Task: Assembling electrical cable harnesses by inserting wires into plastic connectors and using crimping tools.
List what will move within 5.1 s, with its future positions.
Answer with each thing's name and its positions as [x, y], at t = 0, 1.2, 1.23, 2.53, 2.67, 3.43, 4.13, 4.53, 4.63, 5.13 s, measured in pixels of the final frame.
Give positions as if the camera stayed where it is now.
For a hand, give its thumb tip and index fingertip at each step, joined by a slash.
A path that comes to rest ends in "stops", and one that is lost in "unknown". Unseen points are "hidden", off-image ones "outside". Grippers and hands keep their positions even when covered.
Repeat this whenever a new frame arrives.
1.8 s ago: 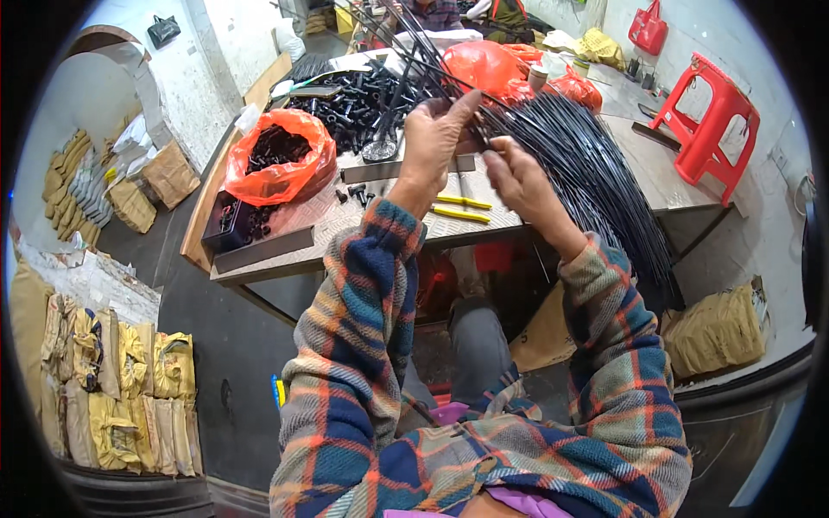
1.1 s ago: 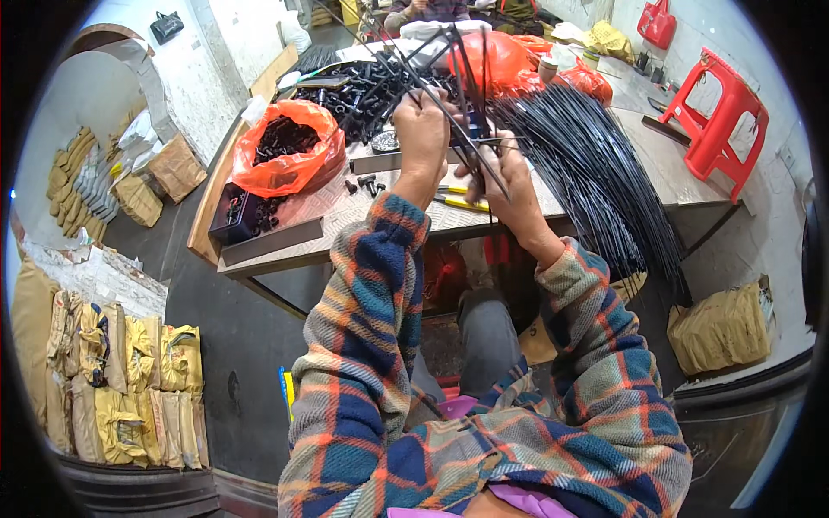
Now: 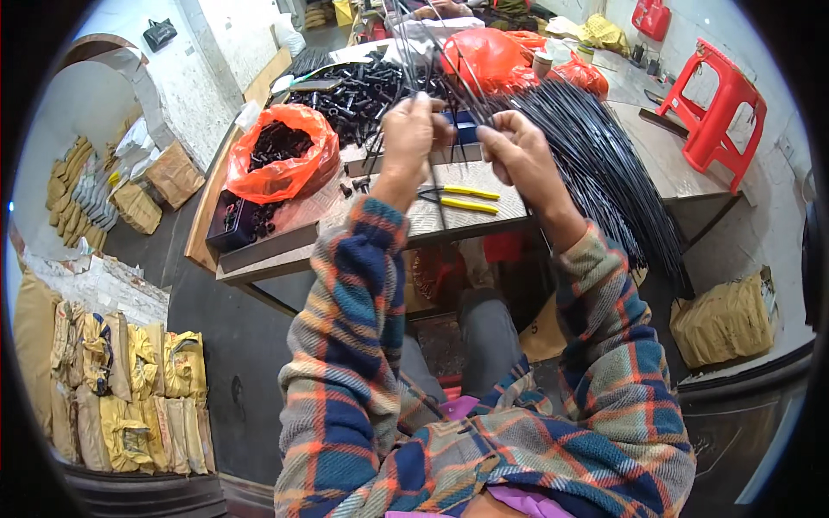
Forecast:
bundle of black umbrella ribs: [438, 110] [433, 135] [436, 140] [455, 182] [450, 187] [456, 193] [407, 198] [396, 207] [393, 213] [398, 229]
single black umbrella rib: hidden [493, 137] [484, 138] [520, 190] stops
left hand: [419, 92]/[438, 104] [431, 93]/[451, 97] [436, 98]/[455, 102] [468, 167]/[472, 147] [463, 169]/[471, 152] [453, 162]/[473, 151] [409, 207]/[418, 197] [385, 143]/[406, 124] [384, 139]/[399, 120] [419, 255]/[418, 206]
right hand: [480, 129]/[485, 129] [509, 130]/[508, 137] [495, 146]/[496, 153] [590, 228]/[596, 221] [527, 238]/[525, 230] [472, 226]/[460, 221] [446, 248]/[427, 261] [419, 266]/[408, 270] [421, 265]/[411, 269] [414, 279]/[408, 269]

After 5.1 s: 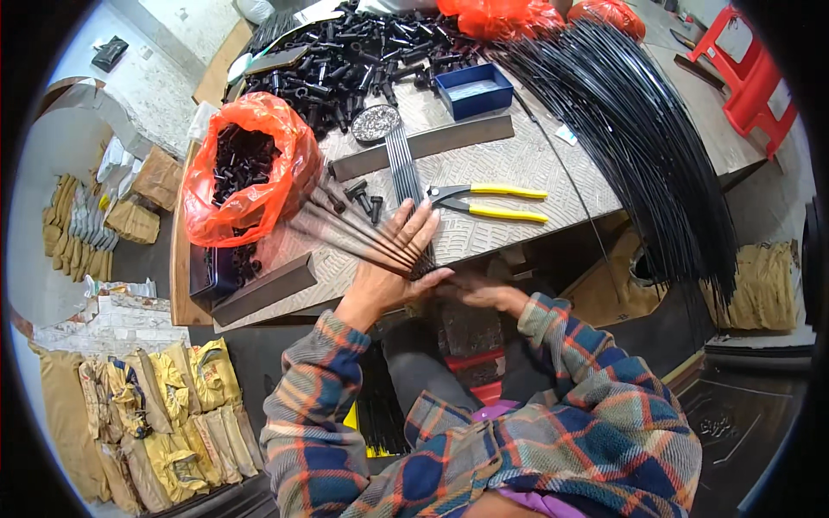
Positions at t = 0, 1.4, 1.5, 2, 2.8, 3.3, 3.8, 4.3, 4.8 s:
bundle of black umbrella ribs: [414, 240] [423, 219] [424, 220] [430, 240] [425, 238] [422, 240] [420, 245] [422, 233] [419, 220]
left hand: [446, 279]/[439, 217] [418, 249]/[434, 212] [420, 249]/[435, 212] [420, 248]/[434, 209] [452, 276]/[430, 209] [440, 272]/[425, 209] [448, 279]/[425, 207] [421, 258]/[433, 206] [426, 270]/[432, 209]
right hand: [441, 293]/[432, 277] [480, 94]/[477, 86] [481, 93]/[478, 87] [423, 127]/[419, 126] [438, 124]/[427, 122] [426, 123]/[420, 124] [412, 124]/[408, 124] [432, 124]/[431, 122] [453, 86]/[452, 83]

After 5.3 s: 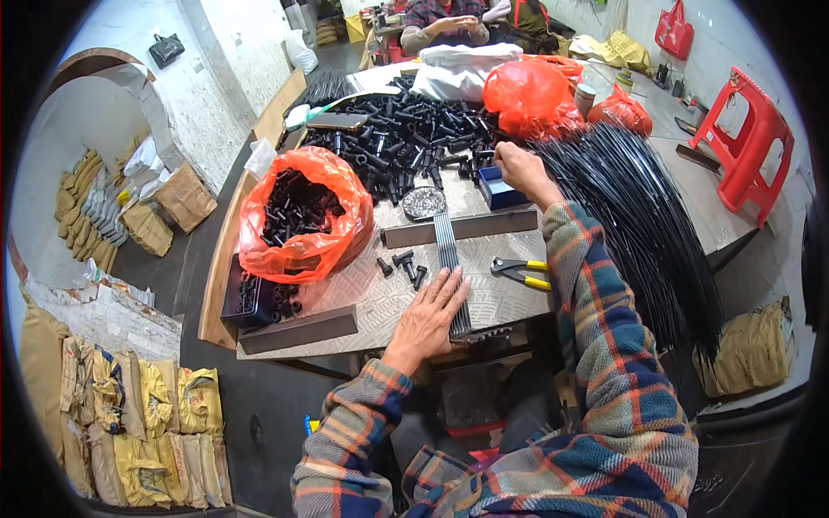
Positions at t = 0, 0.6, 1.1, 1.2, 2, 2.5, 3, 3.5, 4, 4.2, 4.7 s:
bundle of black umbrella ribs: [455, 287] [456, 300] [465, 332] [467, 330] [475, 327] [467, 317] [463, 313] [463, 321] [452, 307] [455, 295] [456, 301]
thin silver wire: hidden hidden [494, 294] [492, 292] [498, 294] [505, 321] [489, 320] [484, 328] [443, 296] [437, 295] [447, 335]
left hand: [469, 336]/[466, 280] [472, 333]/[458, 261] [474, 309]/[483, 279] [473, 308]/[481, 278] [482, 310]/[491, 285] [492, 342]/[504, 310] [483, 345]/[485, 305] [481, 355]/[487, 310] [465, 362]/[476, 297] [464, 341]/[463, 290] unknown
right hand: [498, 163]/[498, 162] [545, 304]/[543, 296] [511, 296]/[502, 286] [508, 296]/[497, 285] [521, 296]/[504, 286] [538, 321]/[522, 311] [509, 319]/[486, 303] [516, 324]/[496, 306] [519, 197]/[504, 202] [491, 170]/[491, 173] [503, 181]/[503, 178]

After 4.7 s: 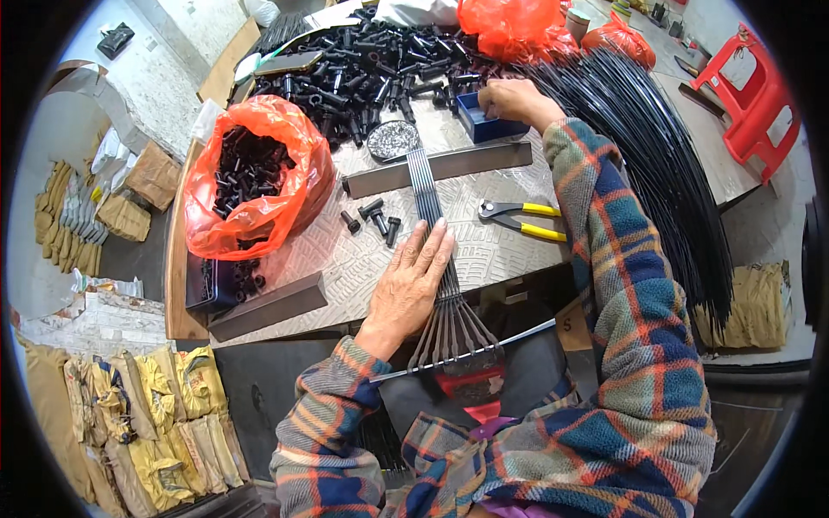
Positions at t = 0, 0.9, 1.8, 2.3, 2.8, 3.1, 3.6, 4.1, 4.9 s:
bundle of black umbrella ribs: [443, 257] [446, 271] [444, 277] [443, 279] [444, 278] [447, 279] [448, 280] [449, 280] [462, 280]
thin silver wire: [434, 300] [462, 396] [436, 409] [420, 416] [439, 412] [443, 413] [428, 415] [523, 386] [631, 399]
right hand: [492, 109]/[492, 106] [448, 144]/[437, 140] [445, 143]/[430, 138] [441, 138]/[426, 141] [433, 137]/[430, 137] [435, 140]/[426, 140] [442, 137]/[439, 131] [440, 134]/[434, 131] [463, 138]/[451, 133]

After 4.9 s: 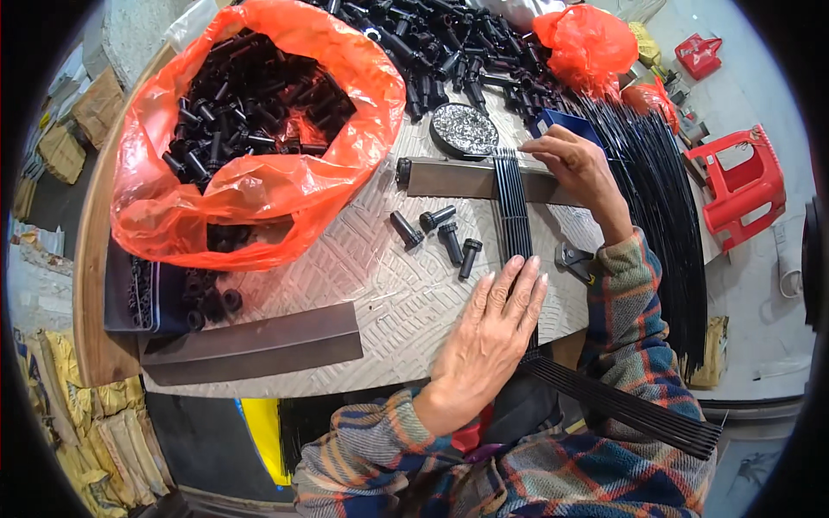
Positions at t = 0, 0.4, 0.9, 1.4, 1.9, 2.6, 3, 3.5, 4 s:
bundle of black umbrella ribs: [528, 330] [527, 332] [525, 335] [523, 336] [519, 338] [511, 335] [513, 336] [513, 333] [517, 327]
thin silver wire: [712, 443] [711, 444] [709, 444] [686, 453] [645, 468] [607, 478] [593, 487] [585, 492] [578, 393]
thin silver wire: [505, 153] [509, 155] [502, 155] [492, 157] [485, 156] [472, 156] [479, 154] [471, 153] [510, 159]
right hand: [540, 158]/[529, 147] [553, 158]/[540, 149] [550, 162]/[535, 150] [543, 158]/[531, 148] [539, 157]/[526, 150] [535, 159]/[518, 145] [533, 156]/[516, 147] [513, 150]/[498, 138] [766, 364]/[723, 331]

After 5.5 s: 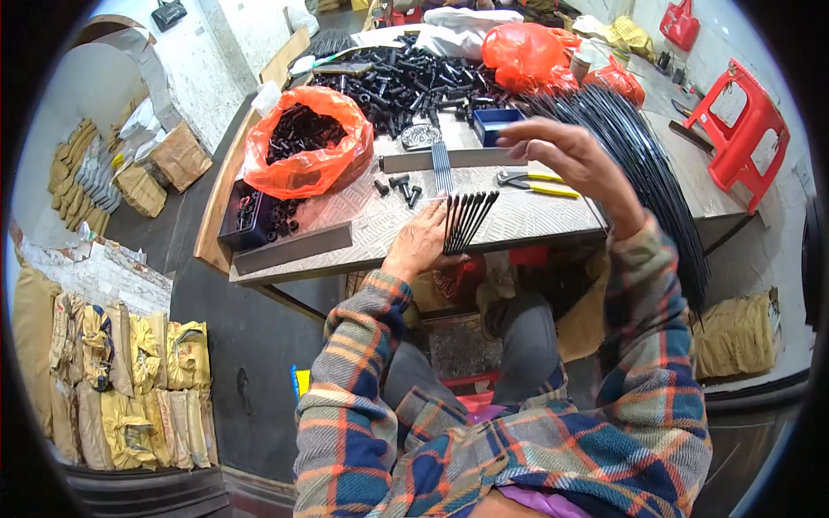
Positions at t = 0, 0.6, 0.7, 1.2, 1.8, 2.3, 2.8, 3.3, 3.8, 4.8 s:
bundle of black umbrella ribs: [456, 220] [463, 236] [506, 307] [462, 318] [451, 336] [463, 330] [477, 364] [467, 370] [460, 369] [479, 401]
thin silver wire: hidden hidden hidden hidden [435, 278] [457, 290] [455, 301] [453, 311] [455, 301] [478, 309]
thin silver wire: hidden hidden hidden hidden [428, 270] [450, 284] [448, 294] [446, 305] [449, 295] [473, 302]
black plastic connector: hidden hidden hidden hidden hidden hidden hidden hidden [442, 89] [486, 260]
left hand: [464, 258]/[458, 207] [460, 251]/[474, 218] [492, 270]/[505, 244] [411, 294]/[406, 274] [445, 373]/[451, 358] [452, 365]/[443, 347] [437, 369]/[488, 344] [461, 317]/[472, 321] [457, 311]/[467, 317] [451, 319]/[467, 322]
right hand: [522, 160]/[510, 145] [522, 316]/[520, 307] [624, 413]/[608, 409] [630, 415]/[625, 372] [475, 417]/[468, 413] [464, 377]/[457, 378] [498, 324]/[470, 327] [465, 124]/[449, 118] [432, 114]/[430, 111] [462, 278]/[453, 276]

